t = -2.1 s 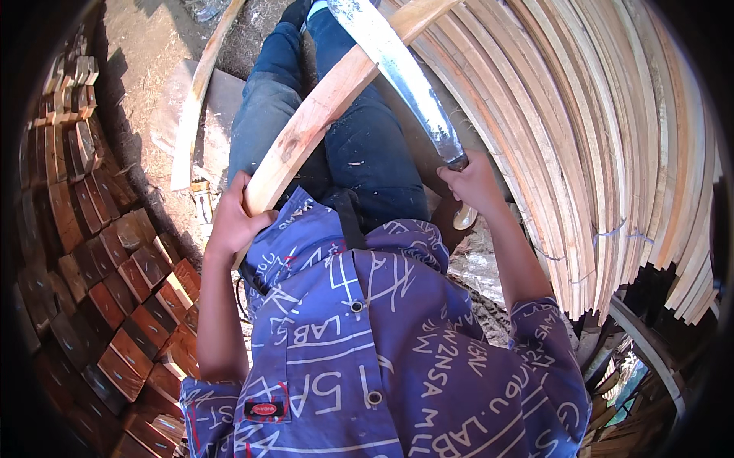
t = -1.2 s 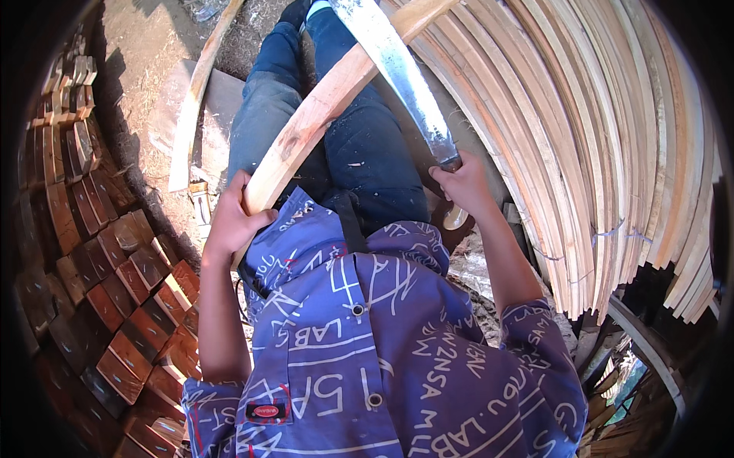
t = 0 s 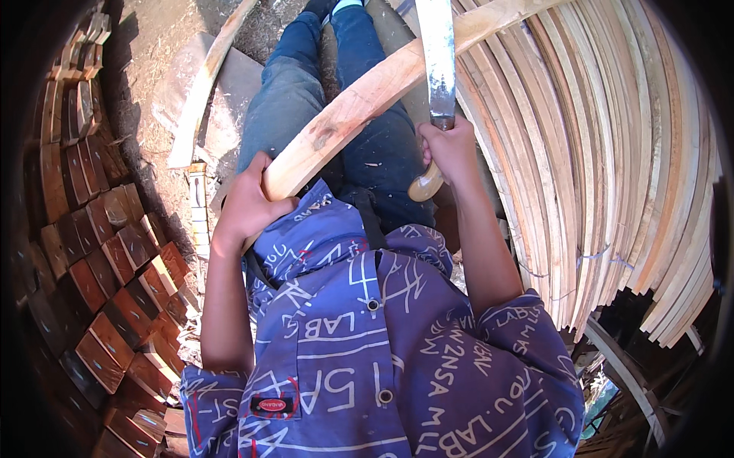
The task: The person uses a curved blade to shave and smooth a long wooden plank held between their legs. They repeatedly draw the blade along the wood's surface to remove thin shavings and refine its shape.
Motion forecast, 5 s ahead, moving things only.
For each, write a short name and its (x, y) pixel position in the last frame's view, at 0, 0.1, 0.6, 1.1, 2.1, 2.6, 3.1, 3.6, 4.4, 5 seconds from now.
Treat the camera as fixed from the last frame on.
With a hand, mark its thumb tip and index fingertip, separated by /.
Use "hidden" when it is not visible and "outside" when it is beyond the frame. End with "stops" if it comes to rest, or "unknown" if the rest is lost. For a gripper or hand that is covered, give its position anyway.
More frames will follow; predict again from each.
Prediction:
curved pale wooden plank with a dark knot: (373, 92) (371, 92) (372, 97) (371, 94) (364, 99) (366, 98) (365, 99) (364, 98) (368, 98) (394, 117)
curved steel machete with a wooden handle: (439, 55) (434, 57) (450, 59) (438, 58) (433, 66) (436, 70) (436, 71) (440, 68) (439, 65) (469, 87)
left hand: (292, 200)/(273, 171) (292, 200)/(274, 171) (295, 199)/(272, 172) (293, 199)/(274, 171) (291, 203)/(270, 170) (292, 202)/(271, 172) (291, 201)/(271, 171) (292, 201)/(271, 172) (293, 199)/(272, 169) (315, 254)/(287, 206)
right hand: (417, 127)/(423, 132) (413, 128)/(418, 132) (421, 135)/(427, 140) (421, 135)/(428, 139) (430, 140)/(440, 146) (428, 141)/(439, 145) (429, 143)/(439, 146) (444, 145)/(450, 145) (419, 135)/(429, 138) (460, 154)/(473, 145)

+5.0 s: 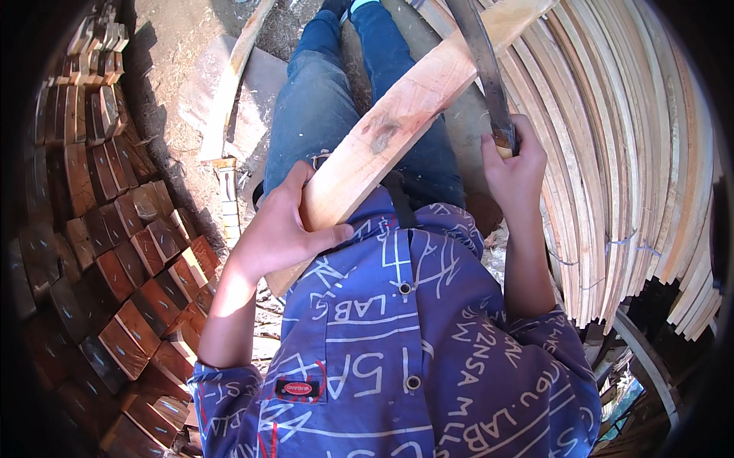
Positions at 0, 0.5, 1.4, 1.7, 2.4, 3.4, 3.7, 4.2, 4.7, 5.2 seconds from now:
curved pale wooden plank with a dark knot: (419, 97) (451, 115) (449, 118) (448, 113) (429, 43) (460, 44) (453, 50) (428, 61) (426, 81) (421, 74)
curved steel machete with a wooden handle: (486, 69) (383, 131) (394, 143) (393, 137) (352, 173) (399, 82) (382, 107) (438, 29) (473, 25) (340, 71)
left hand: (348, 230)/(320, 186) (381, 249)/(357, 206) (371, 248)/(350, 201) (371, 249)/(349, 205) (311, 256)/(291, 197) (392, 177)/(360, 130) (385, 184)/(350, 142) (373, 199)/(341, 163) (374, 211)/(358, 171) (367, 202)/(350, 164)
right hand: (484, 133)/(496, 123) (480, 207)/(492, 181) (502, 176)/(509, 164) (503, 178)/(509, 167) (459, 175)/(473, 160) (499, 136)/(504, 121) (494, 128)/(500, 117) (487, 122)/(494, 127) (529, 103)/(535, 100) (444, 135)/(453, 133)

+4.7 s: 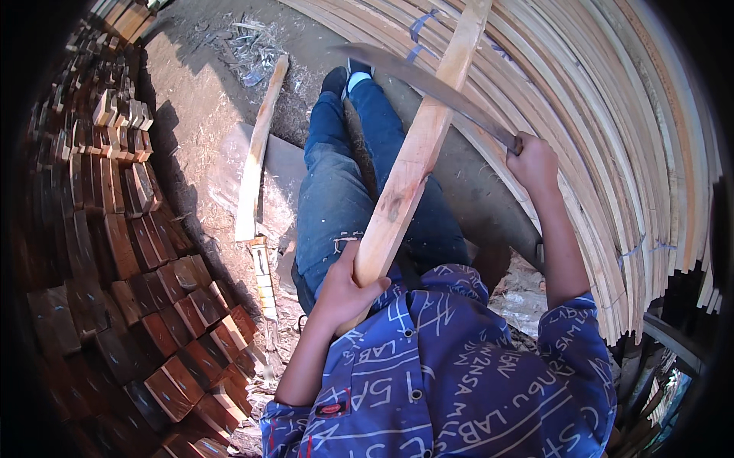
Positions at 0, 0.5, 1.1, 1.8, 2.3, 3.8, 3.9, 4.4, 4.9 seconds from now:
curved steel machete with a wooden handle: (447, 95) (344, 166) (364, 198) (368, 165) (451, 115) (452, 125) (460, 112) (444, 116) (427, 123)
left hand: (385, 280)/(369, 248) (379, 273)/(362, 243) (385, 270)/(362, 239) (381, 268)/(364, 243) (381, 268)/(364, 244) (381, 269)/(366, 245) (381, 268)/(366, 244) (382, 264)/(364, 243) (381, 261)/(363, 242)
right hand: (508, 155)/(514, 151) (436, 207)/(444, 203) (454, 192)/(453, 178) (434, 221)/(445, 217) (453, 184)/(458, 188) (470, 187)/(476, 184) (476, 177)/(480, 174) (477, 174)/(479, 172) (470, 168)/(473, 164)

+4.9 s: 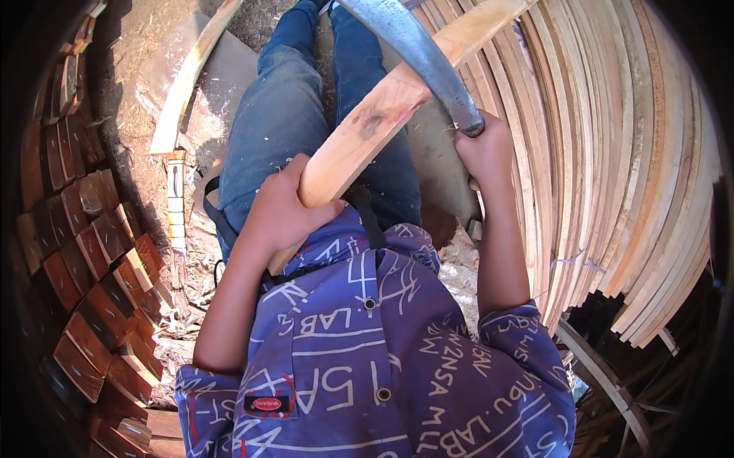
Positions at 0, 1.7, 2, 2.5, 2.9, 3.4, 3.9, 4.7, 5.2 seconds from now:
curved steel machete with a wooden handle: (434, 65) (453, 85) (452, 78) (459, 76) (370, 88) (341, 94) (355, 100) (471, 91) (351, 93)
right hand: (463, 130)/(465, 127) (445, 154)/(448, 149) (456, 139)/(460, 129) (454, 143)/(469, 132) (438, 165)/(450, 155) (429, 148)/(439, 144) (450, 155)/(456, 153) (471, 158)/(477, 170) (439, 144)/(447, 142)

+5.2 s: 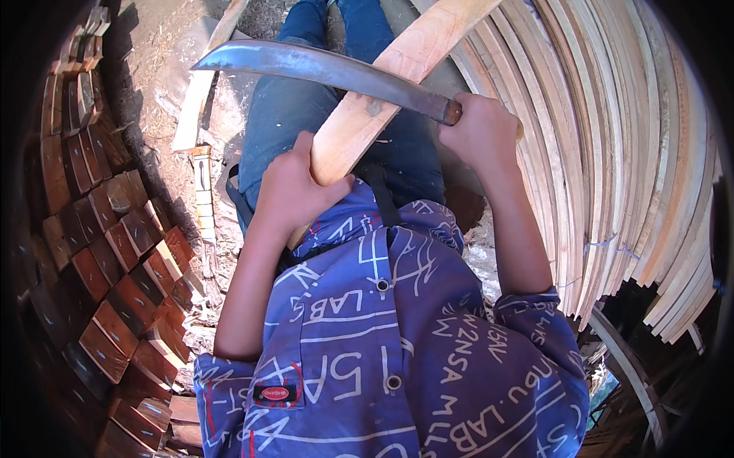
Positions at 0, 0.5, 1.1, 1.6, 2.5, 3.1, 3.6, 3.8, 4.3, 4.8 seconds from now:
curved steel machete with a wooden handle: (356, 76) (510, 70) (373, 71) (396, 72) (407, 62) (388, 72) (391, 74) (437, 67) (392, 76) (393, 85)
left hand: (345, 180)/(314, 155) (342, 177)/(314, 151) (329, 189)/(300, 160) (322, 201)/(285, 172) (317, 201)/(287, 184) (317, 207)/(292, 184) stops
right hand: (452, 117)/(460, 115) (508, 142)/(515, 156) (415, 155)/(427, 159) (414, 150)/(424, 154) (424, 144)/(428, 138) (432, 156)/(435, 147) (441, 164)/(444, 152) (444, 157)/(448, 150) (441, 165)/(445, 159) (448, 170)/(451, 160)

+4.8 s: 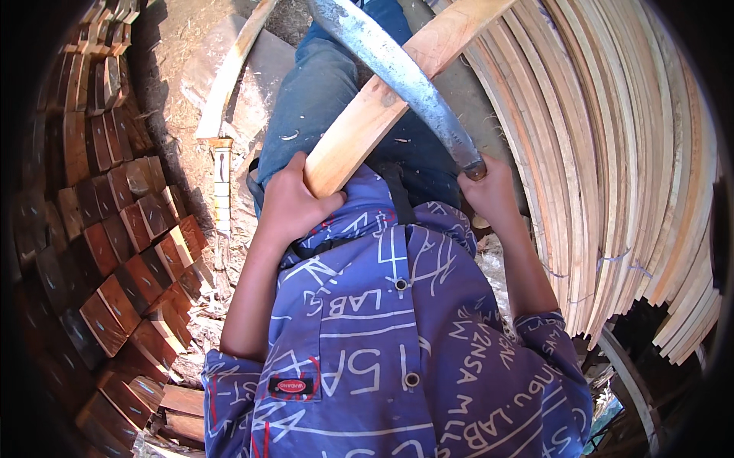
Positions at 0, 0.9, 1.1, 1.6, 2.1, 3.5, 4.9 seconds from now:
curved pale wooden plank with a dark knot: (411, 69) (413, 67) (408, 68) (418, 51) (395, 48) (393, 44) (421, 64)
curved steel machete with a wooden handle: (413, 87) (424, 96) (422, 95) (465, 88) (436, 103) (468, 91) (326, 95)
left hand: (337, 196)/(312, 174) (335, 196)/(313, 173) (340, 194)/(314, 173) (334, 167)/(312, 167) (279, 144)/(283, 164) (263, 146)/(275, 167) (343, 234)/(325, 193)
right hand: (464, 173)/(468, 163) (470, 193)/(470, 184) (469, 197)/(469, 190) (464, 201)/(467, 197) (471, 213)/(472, 208) (458, 197)/(460, 188) (418, 201)/(435, 175)

